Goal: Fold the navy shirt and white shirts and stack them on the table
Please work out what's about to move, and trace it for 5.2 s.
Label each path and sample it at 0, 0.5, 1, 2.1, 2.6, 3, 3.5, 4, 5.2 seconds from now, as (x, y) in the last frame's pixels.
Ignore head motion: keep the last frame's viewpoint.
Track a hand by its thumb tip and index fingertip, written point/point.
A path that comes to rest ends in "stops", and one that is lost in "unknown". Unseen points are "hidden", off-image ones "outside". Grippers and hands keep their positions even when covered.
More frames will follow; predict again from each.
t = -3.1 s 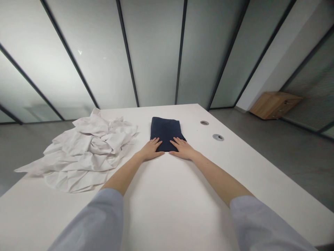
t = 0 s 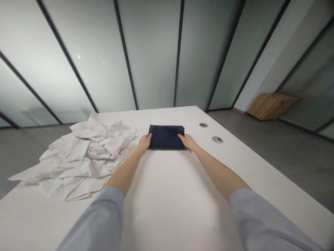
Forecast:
navy shirt: (166, 137) (168, 139) (166, 141) (164, 145) (166, 140) (168, 144) (181, 137) (215, 132) (217, 132)
left hand: (151, 134)/(153, 139) (157, 134)/(156, 126) (165, 139)/(162, 134) (159, 148)/(156, 138) (149, 143)/(146, 135) (147, 143)/(145, 137) (147, 143)/(145, 137) (148, 144)/(146, 138) (149, 145)/(149, 143)
right hand: (178, 134)/(177, 140) (177, 135)/(177, 129) (168, 140)/(170, 135) (170, 146)/(171, 139) (172, 146)/(172, 140) (159, 157)/(163, 147) (173, 149)/(173, 140) (209, 139)/(209, 135) (180, 145)/(178, 141)

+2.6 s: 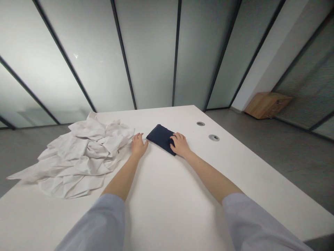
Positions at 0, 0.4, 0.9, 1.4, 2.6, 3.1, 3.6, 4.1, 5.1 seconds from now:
navy shirt: (163, 139) (165, 142) (177, 135) (211, 130) (214, 131) stops
left hand: (147, 141)/(144, 134) (146, 141)/(143, 136) (145, 141)/(144, 136) (146, 142)/(144, 137) (147, 144)/(147, 142) (148, 144)/(147, 141) (148, 144)/(147, 142) (148, 145)/(147, 142) (107, 131)/(106, 130)
right hand: (170, 144)/(170, 139) (157, 155)/(160, 145) (171, 147)/(171, 138) (206, 137)/(206, 133) (177, 143)/(175, 140) stops

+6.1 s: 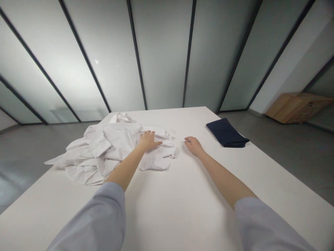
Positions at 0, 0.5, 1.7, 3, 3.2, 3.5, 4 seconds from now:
white shirt: (138, 146) (136, 144) (172, 127) (190, 138) (187, 140) (173, 147) (177, 148)
white shirt: (83, 163) (83, 163) (83, 163) (98, 147) (97, 148) stops
left hand: (161, 142)/(155, 134) (148, 145)/(147, 145) (153, 146)/(146, 133) (123, 123)/(127, 121) unknown
right hand: (186, 142)/(184, 139) (183, 144)/(181, 143) (213, 96)/(206, 98) (192, 133)/(190, 132) (186, 134)/(186, 135) (170, 143)/(173, 139) (197, 130)/(196, 124)

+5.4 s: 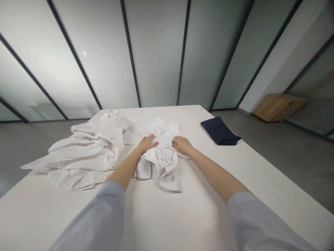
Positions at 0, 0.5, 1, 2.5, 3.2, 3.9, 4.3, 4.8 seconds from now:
white shirt: (162, 151) (163, 149) (167, 149) (166, 144) (164, 140) (163, 136) (163, 134) (168, 150)
left hand: (158, 143)/(156, 137) (157, 142)/(153, 141) (164, 146)/(163, 134) (148, 140)/(146, 133) (154, 144)/(151, 138) (159, 152)/(153, 139) (145, 143)/(148, 137) (136, 134)/(146, 141)
right hand: (174, 144)/(172, 143) (180, 140)/(180, 140) (180, 149)/(183, 148) unknown

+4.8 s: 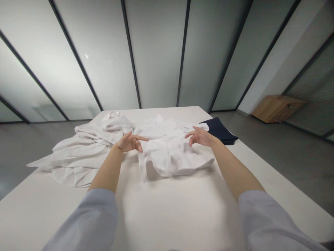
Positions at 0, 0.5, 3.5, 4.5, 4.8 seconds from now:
white shirt: (168, 149) (166, 153) (167, 162) (173, 160) (174, 160)
left hand: (137, 133)/(146, 140) (160, 144)/(158, 139) (129, 128)/(131, 125) unknown
right hand: (191, 129)/(186, 138) (172, 146)/(172, 141) (185, 140)/(187, 137) (197, 137)/(196, 132) (194, 135)/(194, 132)

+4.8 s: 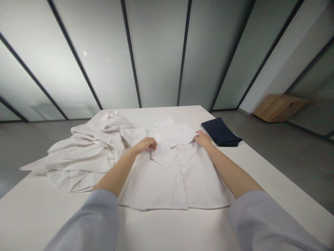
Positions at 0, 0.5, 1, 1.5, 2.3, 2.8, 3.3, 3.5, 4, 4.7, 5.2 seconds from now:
white shirt: (174, 162) (169, 159) (169, 164) (170, 170) (170, 172) (171, 174) (171, 173) (171, 173) (171, 175) (171, 172) (167, 168)
left hand: (155, 142)/(157, 145) (152, 143)/(149, 136) (152, 148)/(149, 140) (157, 145)/(151, 143) (155, 150)/(151, 142) (156, 151)/(152, 143) (153, 148)/(150, 143) (154, 150)/(151, 143) (155, 145)/(153, 142) (158, 144)/(155, 138) (154, 141)/(151, 137)
right hand: (195, 137)/(195, 133) (194, 140)/(192, 132) (184, 147)/(182, 142) (180, 143)/(182, 143) (178, 148)/(180, 142) (181, 148)/(182, 144) (197, 146)/(193, 141) (197, 150)/(195, 143) (197, 132)/(193, 133) (190, 125)/(192, 122) (197, 150)/(193, 144)

